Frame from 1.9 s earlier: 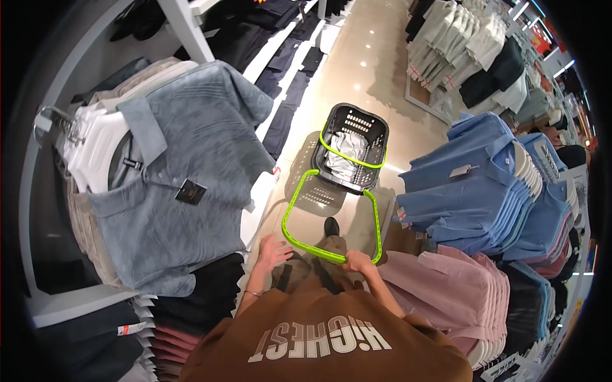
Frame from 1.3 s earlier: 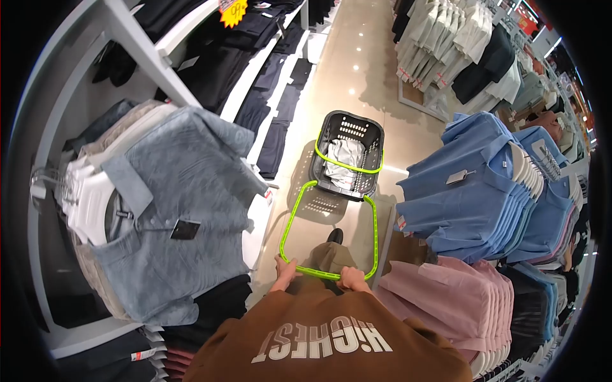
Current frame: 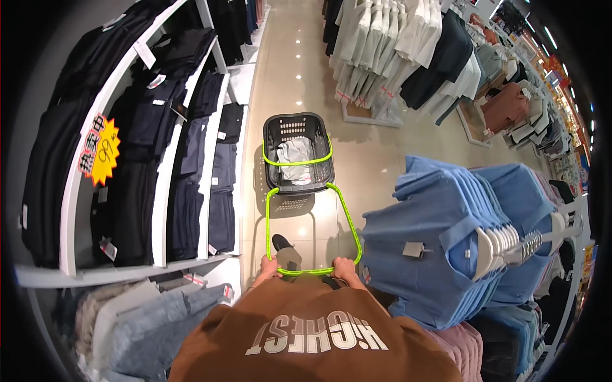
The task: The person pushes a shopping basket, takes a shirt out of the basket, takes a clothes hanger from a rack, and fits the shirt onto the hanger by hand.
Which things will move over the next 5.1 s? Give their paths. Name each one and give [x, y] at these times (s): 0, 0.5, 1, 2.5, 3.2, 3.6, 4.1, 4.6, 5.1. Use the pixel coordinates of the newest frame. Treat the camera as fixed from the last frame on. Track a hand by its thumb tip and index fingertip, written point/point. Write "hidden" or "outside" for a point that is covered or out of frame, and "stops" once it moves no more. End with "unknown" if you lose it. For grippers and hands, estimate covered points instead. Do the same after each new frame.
black shopping basket with green handles: [297, 155] [284, 121] [283, 94] [291, 38] [299, 24] [297, 17] [296, 8] outside outside
light grey polo shirt: [295, 159] [279, 126] [280, 98] [290, 40] [299, 26] [296, 18] [295, 10] [298, 0] outside
left hand: [275, 259]/[273, 257] [264, 222]/[264, 223] [261, 182]/[262, 185] [265, 85]/[262, 87] [280, 60]/[280, 62] [280, 45]/[280, 47] [280, 30]/[280, 31] [284, 15]/[284, 18] [281, 11]/[281, 14]
right hand: [333, 273]/[336, 268] [317, 234]/[320, 229] [305, 193]/[310, 190] [300, 88]/[303, 90] [312, 61]/[312, 64] [310, 48]/[312, 51] [306, 33]/[308, 35] [306, 16]/[307, 18] [301, 17]/[303, 19]

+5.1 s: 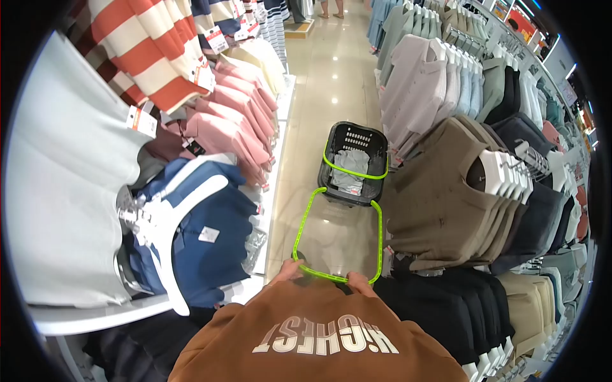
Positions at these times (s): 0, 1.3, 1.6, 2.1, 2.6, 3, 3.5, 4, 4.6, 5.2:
black shopping basket with green handles: [354, 164] [355, 86] [344, 87] [324, 106] [305, 147] [299, 187] [298, 209] [298, 219] [293, 227] [293, 202]
light grey polo shirt: [350, 170] [355, 87] [341, 87] [326, 114] [305, 152] [301, 186] [301, 207] [300, 216] [295, 223] [295, 203]
left hand: [302, 259]/[301, 263] [323, 218]/[324, 220] [319, 219]/[322, 221] [315, 243]/[317, 243] [322, 247]/[323, 248] [339, 233]/[340, 233] [356, 239]/[357, 238] [361, 252]/[362, 250] [358, 259]/[358, 257] [353, 254]/[355, 252]
right hand: [346, 283]/[348, 279] [346, 128]/[350, 130] [340, 103]/[345, 105] [308, 112]/[314, 112] [312, 131]/[315, 132] [316, 154]/[318, 153] [308, 172]/[311, 171] [304, 174]/[309, 173] [294, 183]/[300, 181] [297, 147]/[302, 145]

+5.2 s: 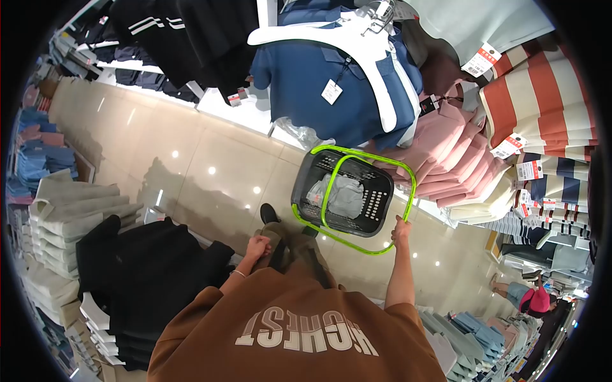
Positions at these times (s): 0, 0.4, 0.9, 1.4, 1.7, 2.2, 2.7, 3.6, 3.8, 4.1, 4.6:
black shopping basket with green handles: [342, 193] [339, 194] [286, 184] [253, 175] [264, 175] [279, 176] [273, 174] [261, 170] stops
light grey polo shirt: [340, 195] [337, 196] [291, 183] [262, 176] [271, 177] [283, 180] [277, 176] [276, 173] [275, 174] [276, 176] [280, 177]
left hand: [268, 238]/[269, 240] [265, 244]/[265, 245] [257, 244]/[259, 245] [242, 237]/[244, 238] [249, 235]/[251, 237] [265, 247]/[250, 242] [267, 252]/[246, 246] [271, 241]/[252, 237] stops
right hand: [397, 216]/[398, 222] [392, 217]/[391, 219] [327, 194]/[332, 203] [291, 184]/[294, 194] [303, 191]/[307, 200] [324, 210]/[322, 209] [318, 208]/[327, 209] [290, 188]/[292, 185] [286, 183]/[290, 182] [284, 185]/[290, 182] [289, 190]/[295, 186]

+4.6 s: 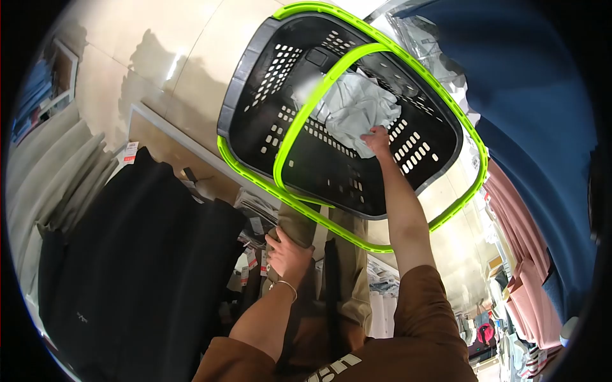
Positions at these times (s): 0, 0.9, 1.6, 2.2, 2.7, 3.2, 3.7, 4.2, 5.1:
light grey polo shirt: [356, 110] [357, 158] outside outside hidden hidden hidden hidden hidden
left hand: [310, 248]/[276, 228] [308, 265]/[276, 249] [337, 329]/[322, 318] [392, 324]/[398, 305] outside/[440, 374] unknown
right hand: [361, 135]/[372, 130] [355, 222]/[362, 216] outside unknown

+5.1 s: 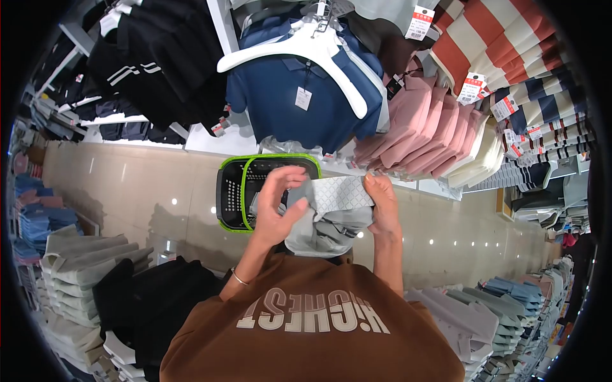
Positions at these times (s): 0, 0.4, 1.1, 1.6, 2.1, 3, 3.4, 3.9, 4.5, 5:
light grey polo shirt: [328, 212] [328, 223] [306, 196] [285, 193] [293, 213] [282, 207] [313, 188] [342, 149] [337, 145] [331, 157]
white plastic clothes hanger: [308, 45] [308, 45] [308, 45] [308, 45] [308, 45] [308, 45] [308, 45] [308, 45] [306, 44] [297, 51]
left hand: [306, 201]/[299, 171] [318, 223]/[328, 189] [284, 193]/[293, 168] [223, 191]/[228, 165] [257, 227]/[254, 217] [231, 199]/[237, 178] [270, 177]/[279, 158] [308, 137]/[319, 135] [298, 155]/[308, 147] [289, 169]/[298, 163]
right hand: [368, 173]/[346, 189] [330, 192]/[320, 203] [339, 183]/[337, 170] [355, 169]/[351, 159] [325, 194]/[303, 173] [331, 199]/[322, 182] [347, 193]/[341, 178] [366, 159]/[358, 144] [364, 86]/[366, 71] [335, 95]/[337, 89]

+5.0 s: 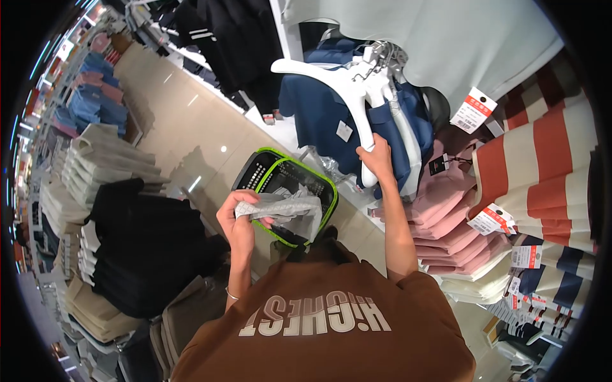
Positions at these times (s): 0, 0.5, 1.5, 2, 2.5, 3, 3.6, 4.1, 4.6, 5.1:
light grey polo shirt: [289, 210] [280, 213] [229, 186] [242, 192] [235, 196] [259, 174] [259, 179] [263, 190] [255, 218] [243, 219]
white plastic clothes hanger: [350, 86] [358, 80] [333, 232] [315, 261] [283, 239] [309, 253] [300, 260] [300, 255] [265, 241] [265, 221]
left hand: [247, 200]/[254, 200] [242, 208]/[249, 193] [214, 168]/[220, 167] [236, 178]/[240, 171] [258, 216]/[264, 204] [254, 270]/[274, 254] [256, 218]/[258, 225] [256, 253]/[247, 254] [238, 239]/[245, 220] [238, 222]/[245, 205]
right hand: [360, 148]/[366, 143] [359, 153]/[362, 149] [327, 249]/[340, 239] [311, 271]/[318, 264] [273, 244]/[279, 237] [293, 241]/[307, 228] [291, 243]/[304, 227] [287, 240]/[300, 224] [257, 247]/[274, 226] [292, 244]/[298, 232]

